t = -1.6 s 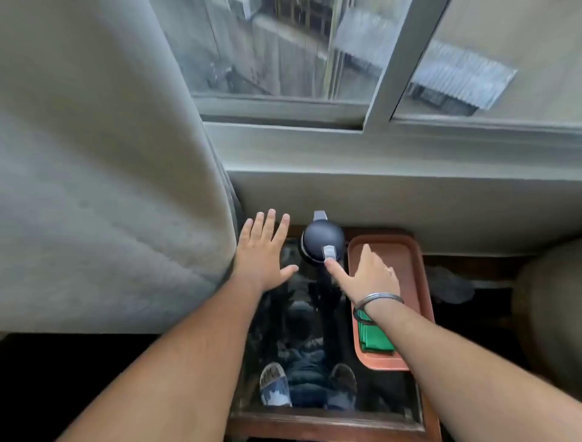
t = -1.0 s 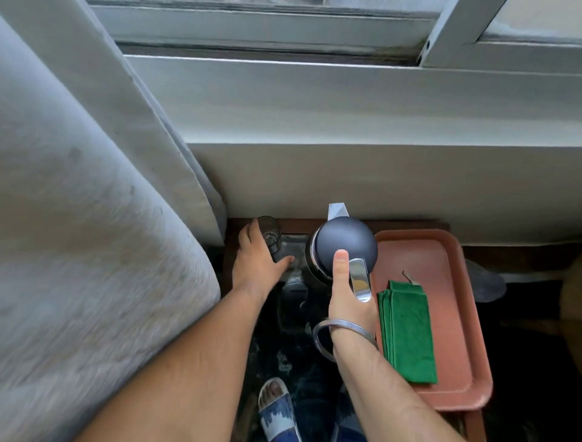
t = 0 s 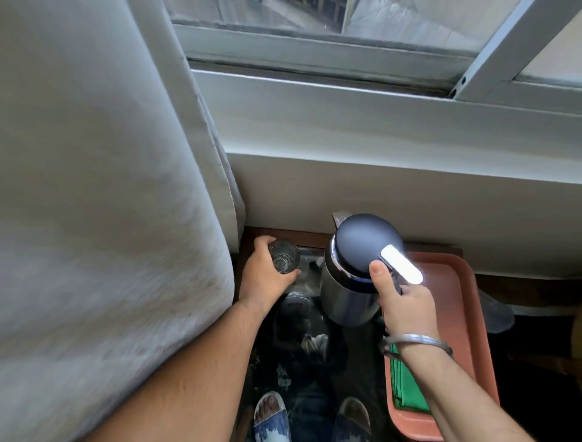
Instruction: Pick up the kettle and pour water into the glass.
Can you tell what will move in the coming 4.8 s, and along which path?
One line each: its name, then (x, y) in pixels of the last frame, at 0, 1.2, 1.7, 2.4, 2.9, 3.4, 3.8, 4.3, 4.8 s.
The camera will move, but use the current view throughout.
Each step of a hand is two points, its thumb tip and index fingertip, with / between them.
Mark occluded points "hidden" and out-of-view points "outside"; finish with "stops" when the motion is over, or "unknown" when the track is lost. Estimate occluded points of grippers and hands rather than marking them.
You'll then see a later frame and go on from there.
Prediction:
clear drinking glass: (284, 256) outside outside outside outside outside outside outside outside
left hand: (302, 272)/(273, 242) outside outside unknown

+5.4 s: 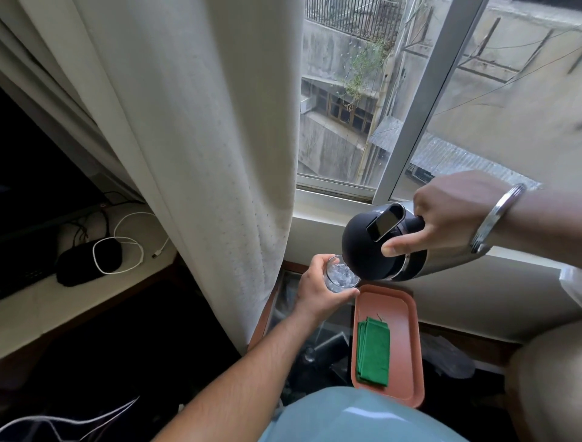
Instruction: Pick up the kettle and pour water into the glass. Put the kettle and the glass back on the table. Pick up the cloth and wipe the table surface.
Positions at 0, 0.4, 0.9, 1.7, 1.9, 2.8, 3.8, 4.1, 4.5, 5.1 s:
steel kettle with dark lid: (405, 244) (399, 280) (356, 361) (337, 387) (337, 390) (330, 378) stops
clear drinking glass: (341, 275) (334, 286) (292, 335) (285, 371) (286, 372) (286, 367) stops
folded green cloth: (373, 351) (373, 351) (373, 351) (373, 351) (373, 351) (373, 350) (311, 325) (312, 311) (332, 305) (339, 315)
left hand: (357, 292)/(333, 260) (350, 304)/(326, 276) (304, 351)/(290, 321) (292, 384)/(283, 358) (293, 384)/(284, 358) (295, 335)/(291, 311) (295, 333)/(285, 310) stops
right hand: (386, 255)/(448, 226) (397, 248)/(449, 257) (365, 346)/(374, 390) (333, 400)/(333, 413) (326, 402)/(335, 413) (360, 345)/(375, 332) (309, 336)/(301, 322) (306, 321)/(302, 307) (327, 305)/(332, 292) (330, 311)/(345, 304)

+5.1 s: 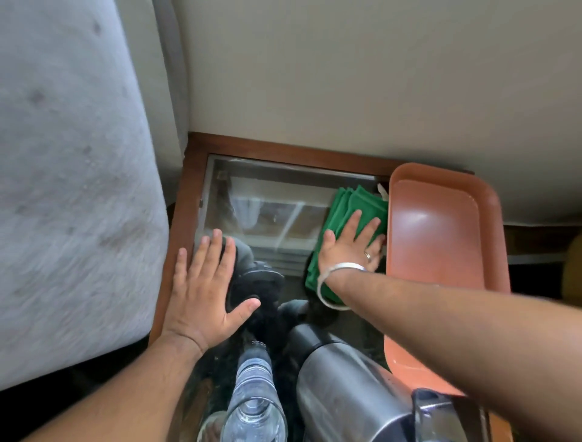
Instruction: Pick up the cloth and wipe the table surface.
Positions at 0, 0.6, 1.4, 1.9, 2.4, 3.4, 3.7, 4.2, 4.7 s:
folded green cloth: (348, 235) (283, 266) (288, 182) (251, 175) (268, 192) (341, 248) (288, 265) (288, 246) (284, 241)
left hand: (256, 291)/(229, 245) (259, 293)/(223, 238) (264, 299)/(221, 247) (265, 301)/(221, 247) (262, 297)/(219, 239) stops
right hand: (330, 231)/(359, 211) (295, 300)/(270, 270) (270, 198)/(270, 161) (241, 196)/(231, 162) (260, 215)/(251, 181) (317, 237)/(349, 213) (287, 296)/(266, 260) (292, 274)/(270, 238) (285, 263)/(269, 230)

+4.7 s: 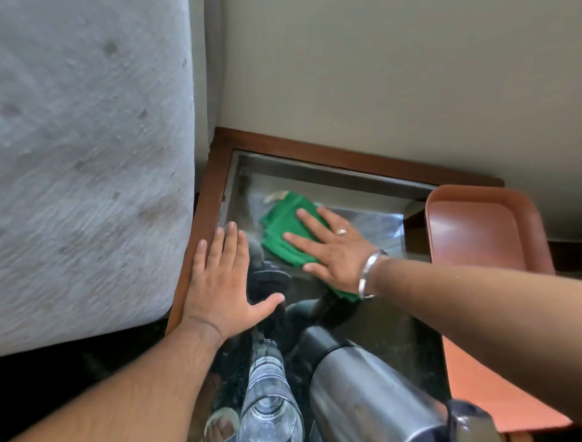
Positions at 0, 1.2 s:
folded green cloth: (305, 239) (482, 264)
right hand: (303, 261)/(288, 227) (503, 298)/(499, 294)

